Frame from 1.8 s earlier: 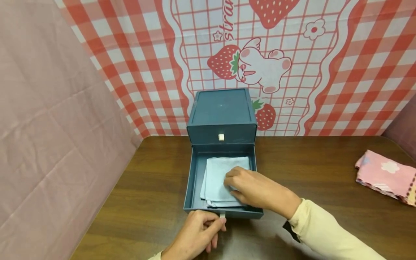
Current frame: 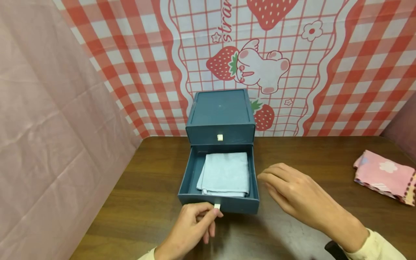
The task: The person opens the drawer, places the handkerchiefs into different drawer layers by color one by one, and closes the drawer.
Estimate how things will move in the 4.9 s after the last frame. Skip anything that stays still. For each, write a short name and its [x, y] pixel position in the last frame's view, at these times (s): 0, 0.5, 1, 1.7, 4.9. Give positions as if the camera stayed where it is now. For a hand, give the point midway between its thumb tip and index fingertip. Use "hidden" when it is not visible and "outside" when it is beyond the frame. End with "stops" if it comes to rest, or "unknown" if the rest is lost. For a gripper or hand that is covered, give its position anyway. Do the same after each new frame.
teal drawer with white tab: [220, 181] [221, 178] [220, 174] [221, 169] [221, 152]
left hand: [225, 213] [227, 209] [227, 201] [227, 191] [227, 173]
right hand: [264, 182] [286, 179] [311, 166] [344, 164] unknown

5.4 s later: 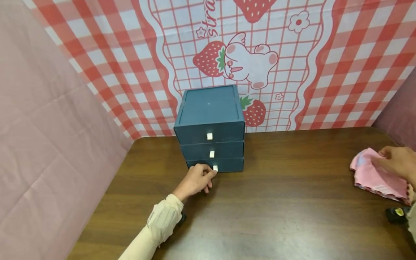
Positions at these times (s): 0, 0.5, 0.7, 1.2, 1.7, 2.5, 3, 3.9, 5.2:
teal drawer with white tab: [216, 165] [216, 165] [216, 165] [215, 165] [215, 166] [214, 170] [213, 175] [213, 179] [213, 194]
pink patterned handkerchief: hidden [359, 164] [358, 163] [350, 160] [340, 157] [327, 154] [315, 154] [301, 168] [277, 183]
left hand: [220, 174] [221, 173] [221, 173] [219, 171] [217, 173] [217, 180] [216, 189] [215, 198] [213, 229]

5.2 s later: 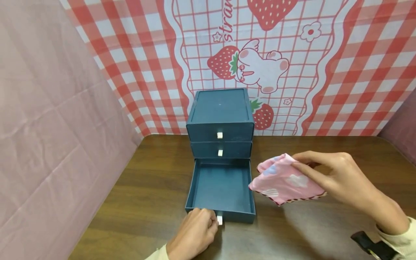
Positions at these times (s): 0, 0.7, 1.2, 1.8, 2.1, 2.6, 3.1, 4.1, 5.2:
pink patterned handkerchief: [286, 180] [271, 181] [244, 173] [218, 177] [217, 188] [218, 191] [214, 190] [213, 191] [206, 190]
left hand: [220, 223] [231, 227] [229, 230] stops
right hand: [296, 166] [288, 168] [263, 160] [235, 165] [226, 174] [223, 172] [223, 182] [217, 179] [222, 181]

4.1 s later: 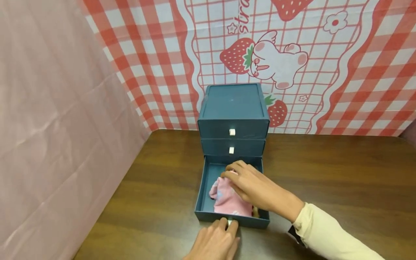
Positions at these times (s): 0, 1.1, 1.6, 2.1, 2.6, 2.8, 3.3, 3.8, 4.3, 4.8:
teal drawer with white tab: [233, 191] [233, 191] [233, 191] [233, 191] [233, 191] [233, 191] [233, 191] [232, 191] [232, 184] [233, 181]
pink patterned handkerchief: [232, 196] [223, 194] [234, 190] [231, 190] [232, 186] [233, 187] [237, 178] stops
left hand: [240, 232] [238, 232] [240, 233] [239, 233] [240, 233] [240, 233] [234, 235] [219, 227] [219, 212] [221, 207]
right hand: [229, 179] [234, 181] [239, 173] [240, 187] [237, 192] [237, 190] [243, 218] [244, 252] [246, 233] [247, 224]

